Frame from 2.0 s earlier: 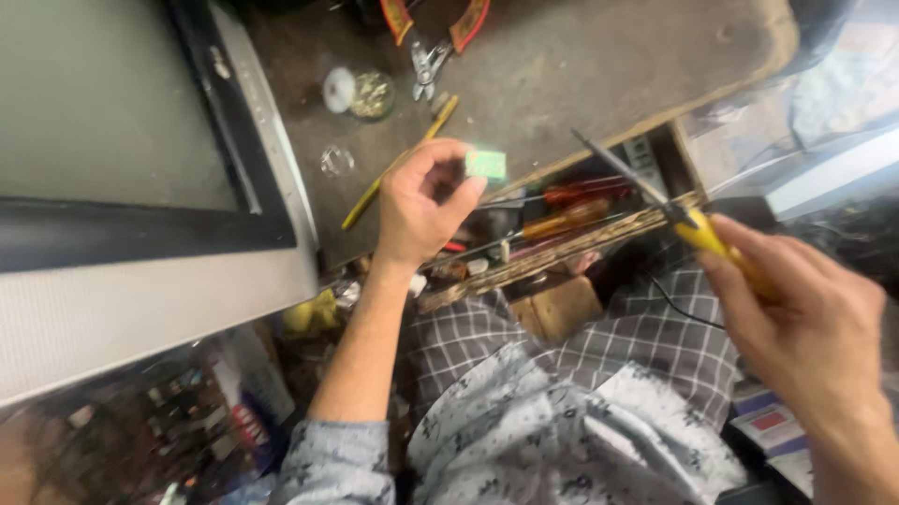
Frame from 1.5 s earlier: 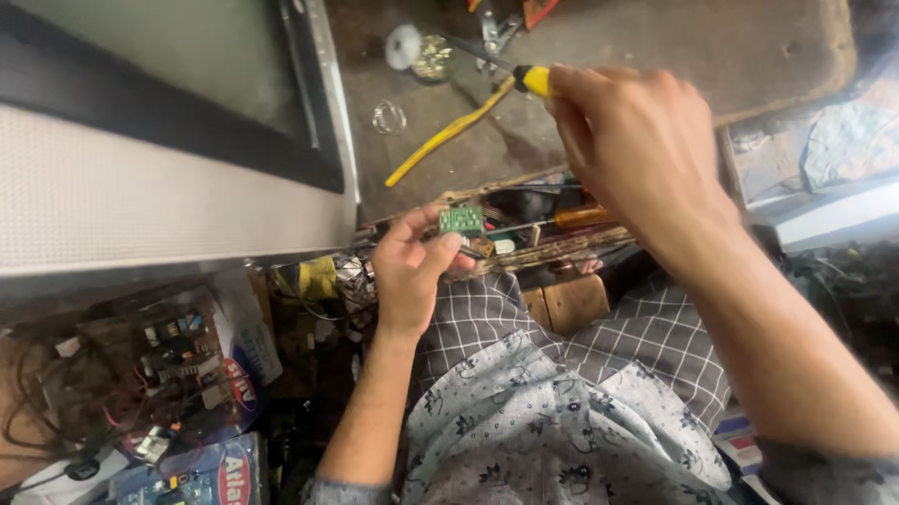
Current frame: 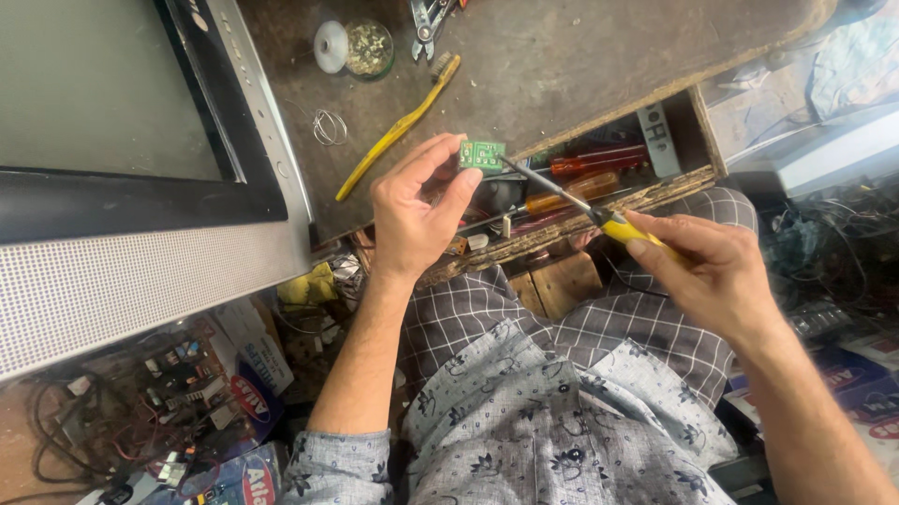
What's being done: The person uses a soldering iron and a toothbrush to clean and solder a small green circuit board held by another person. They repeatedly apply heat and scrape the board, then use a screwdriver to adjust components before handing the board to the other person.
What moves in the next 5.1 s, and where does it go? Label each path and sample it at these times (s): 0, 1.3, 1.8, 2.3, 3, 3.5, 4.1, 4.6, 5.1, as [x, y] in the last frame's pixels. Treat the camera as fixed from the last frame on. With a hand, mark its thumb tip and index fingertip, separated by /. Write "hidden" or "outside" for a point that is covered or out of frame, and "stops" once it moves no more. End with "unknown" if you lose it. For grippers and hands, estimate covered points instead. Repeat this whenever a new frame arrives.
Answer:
small green circuit board with sockets: [482, 156] [494, 168] [523, 169] [501, 148] [488, 139] stops
yellow-handled soldering iron: [607, 220] [667, 170] [611, 101] [635, 204] [601, 229] [591, 235] [614, 220] [607, 212] [614, 202]
left hand: [480, 165]/[467, 126] [493, 136]/[512, 113] [524, 203]/[529, 110] [528, 150]/[504, 95] [511, 146]/[491, 86] [506, 149]/[487, 89] [491, 155]/[479, 102] [484, 155]/[479, 103] [483, 155]/[479, 103]
right hand: [626, 239]/[622, 204] [637, 202]/[650, 178] [537, 146]/[571, 113] [629, 234]/[650, 189] [613, 251]/[616, 215] [603, 246]/[593, 214] [644, 248]/[641, 213] [629, 231]/[624, 200] [633, 223]/[626, 202]

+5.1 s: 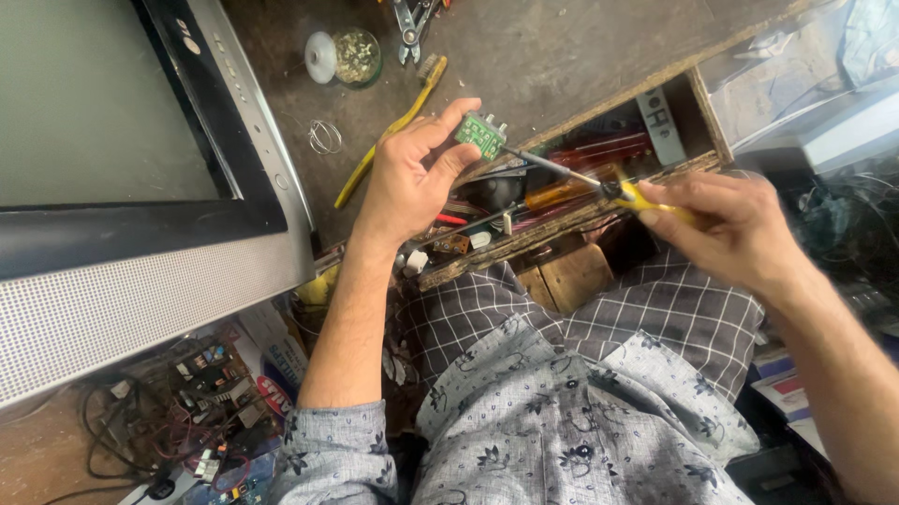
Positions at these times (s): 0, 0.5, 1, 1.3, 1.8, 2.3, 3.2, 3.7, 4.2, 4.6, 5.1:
small green circuit board with sockets: [480, 135] [482, 134] [484, 131] [503, 124] [536, 95] [558, 81] [558, 90] [555, 90] [551, 85] [558, 74] [553, 71]
yellow-handled soldering iron: [621, 192] [654, 173] [686, 218] [726, 216] [762, 235] [758, 271] [702, 310] [673, 324] [669, 327] [667, 326] [687, 316]
yellow toothbrush: [392, 130] [392, 130] [392, 130] [392, 130] [392, 130] [392, 130] [392, 130] [392, 130] [392, 130] [392, 130] [422, 90]
left hand: [480, 153]/[474, 101] [483, 146]/[482, 95] [493, 125]/[494, 74] [505, 124]/[510, 77] [538, 91]/[532, 49] [555, 71]/[557, 36] [556, 62]/[547, 13] [549, 69]/[529, 12] [542, 67]/[520, 17] [542, 76]/outside [417, 92]/[383, 54]
right hand: [642, 213]/[634, 191] [695, 215]/[688, 184] [706, 254]/[716, 212] [743, 255]/[764, 219] [772, 274]/[794, 236] [770, 310]/[789, 274] [716, 347]/[725, 309] [691, 356]/[697, 320] [687, 360]/[692, 323] [687, 357]/[690, 323] [704, 344]/[709, 309]

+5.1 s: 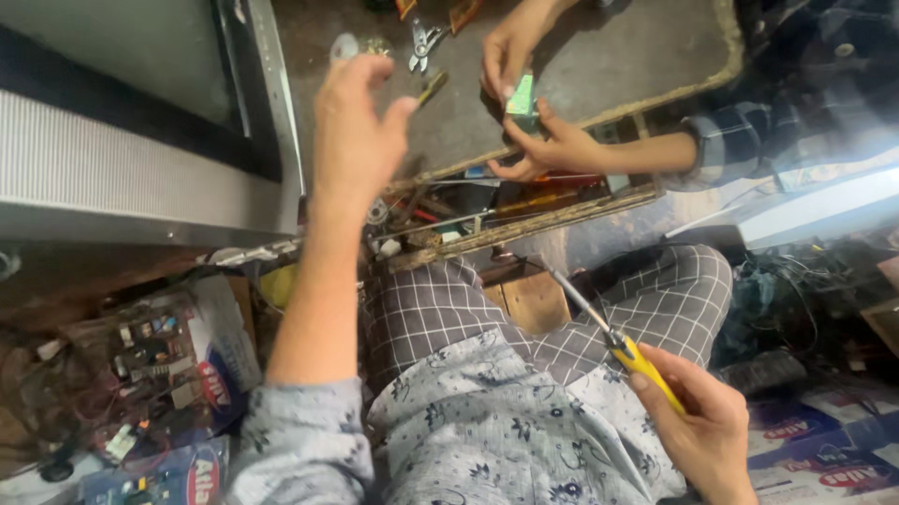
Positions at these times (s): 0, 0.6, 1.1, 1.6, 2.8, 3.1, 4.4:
yellow-handled soldering iron: [622, 348] [746, 283] [660, 197] [765, 229] [660, 194] [662, 191] [683, 204]
yellow toothbrush: [419, 98] [490, 136] [462, 153] [529, 173] [487, 124] [511, 125] [511, 132]
left hand: [415, 105]/[391, 67] [480, 162]/[474, 147] [460, 184]/[453, 151] [524, 205]/[512, 152] [494, 145]/[485, 101] [514, 148]/[511, 104] [503, 172]/[516, 122]
right hand: [635, 375]/[642, 343] [748, 333]/[774, 289] [687, 231]/[703, 190] [787, 264]/[812, 233] [689, 224]/[701, 187] [690, 220]/[699, 183] [729, 242]/[742, 198]

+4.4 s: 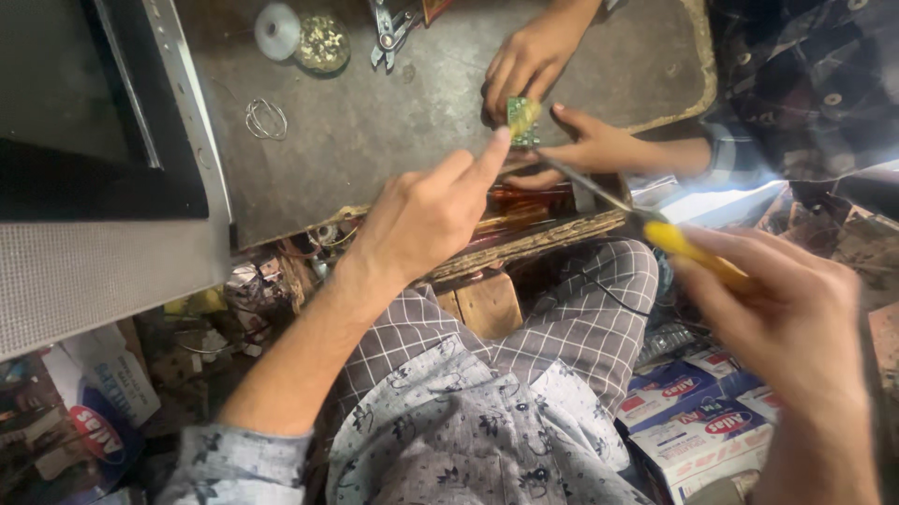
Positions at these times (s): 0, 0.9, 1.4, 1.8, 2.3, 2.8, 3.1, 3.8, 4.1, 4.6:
yellow-handled soldering iron: [652, 229] [654, 232] [637, 219] [644, 219] [646, 217] [765, 242] [759, 255] [644, 214] stops
yellow toothbrush: [494, 151] [470, 243] [493, 210] [492, 209] [498, 147] [459, 204] [495, 164] [489, 218] stops
left hand: [476, 188]/[495, 137] [451, 259]/[472, 185] [483, 226]/[499, 138] [483, 219]/[506, 137] [494, 169]/[516, 130] [456, 205]/[501, 182] [476, 192]/[510, 178] [484, 233]/[495, 141] [487, 231]/[503, 145] [488, 228]/[506, 143]
right hand: [693, 268]/[706, 228] [686, 265]/[698, 228] [668, 251]/[678, 217] [678, 249]/[681, 214] [680, 247]/[682, 211] [794, 282]/[809, 239] [791, 293]/[810, 257] [676, 245]/[686, 211] stops

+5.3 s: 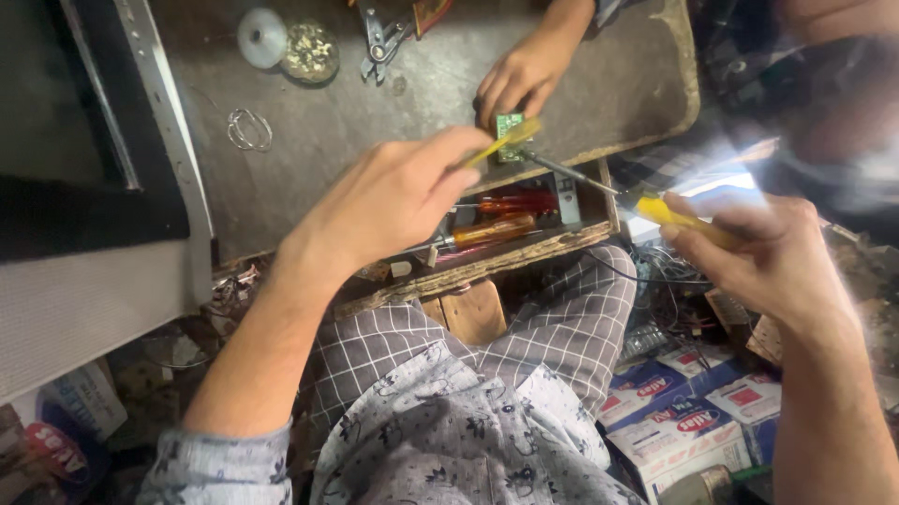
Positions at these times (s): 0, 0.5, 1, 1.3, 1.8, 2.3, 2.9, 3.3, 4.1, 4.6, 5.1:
small green circuit board with sockets: [511, 136] [511, 136] [511, 136] [511, 136] [511, 136] [511, 136] [412, 186] [337, 242] [509, 269] [480, 219] [494, 208]
yellow-handled soldering iron: [639, 205] [641, 204] [682, 269] [687, 320] [630, 362] [541, 261] hidden hidden hidden hidden hidden
yellow toothbrush: [482, 156] [483, 153] [483, 155] [398, 259] [328, 128] [295, 160] stops
long red-handled screwdriver: [507, 205] [507, 205] [507, 205] [507, 205] [507, 205] [507, 205] [507, 205] [507, 205] [525, 272] [700, 358] [625, 394]
left hand: [473, 179]/[487, 143] [451, 166]/[483, 152] [440, 179]/[475, 163] [376, 270]/[401, 249] [344, 147]/[322, 107] [542, 137]/[494, 112] [416, 215]/[401, 204] [334, 272]/[308, 275] [492, 221]/[533, 177] [462, 209]/[477, 155] [472, 198]/[495, 169]
right hand: [677, 238]/[680, 208] [676, 236]/[679, 216] [722, 300]/[722, 261] [722, 348]/[719, 307] [653, 392]/[652, 351] [523, 236]/[521, 206] [409, 207]/[406, 201] [467, 262]/[467, 256] [502, 284]/[499, 261] [698, 379]/[702, 334] [609, 408]/[627, 367]

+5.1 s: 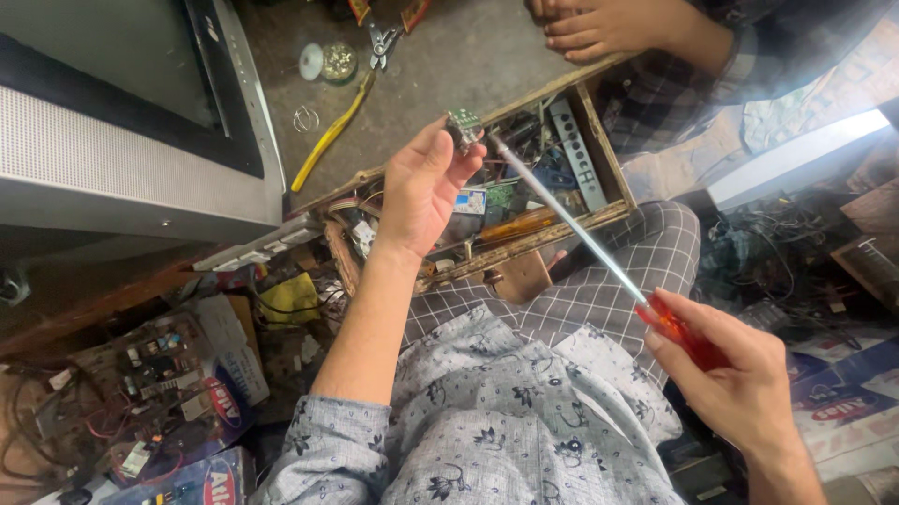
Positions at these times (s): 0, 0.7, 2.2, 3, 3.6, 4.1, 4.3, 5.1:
small green circuit board with sockets: [465, 129] [472, 127] [471, 129] [468, 126] [391, 113] [416, 123] [416, 126] [307, 160]
long red-handled screwdriver: [669, 324] [661, 318] [630, 325] [630, 324] [668, 314] [616, 282] [602, 275] [556, 280]
left hand: [447, 125]/[470, 105] [452, 115]/[483, 96] [473, 119]/[489, 87] [473, 121]/[483, 87] [429, 104]/[372, 32] [451, 107]/[404, 65] [447, 112]/[402, 72] [273, 138]/[274, 136]
right hand: [653, 342]/[666, 293] [660, 334]/[655, 287] [633, 299]/[592, 282] [632, 304]/[597, 283] [664, 308]/[645, 272] [605, 297]/[611, 248] [591, 286]/[595, 244] [544, 297]/[538, 250]

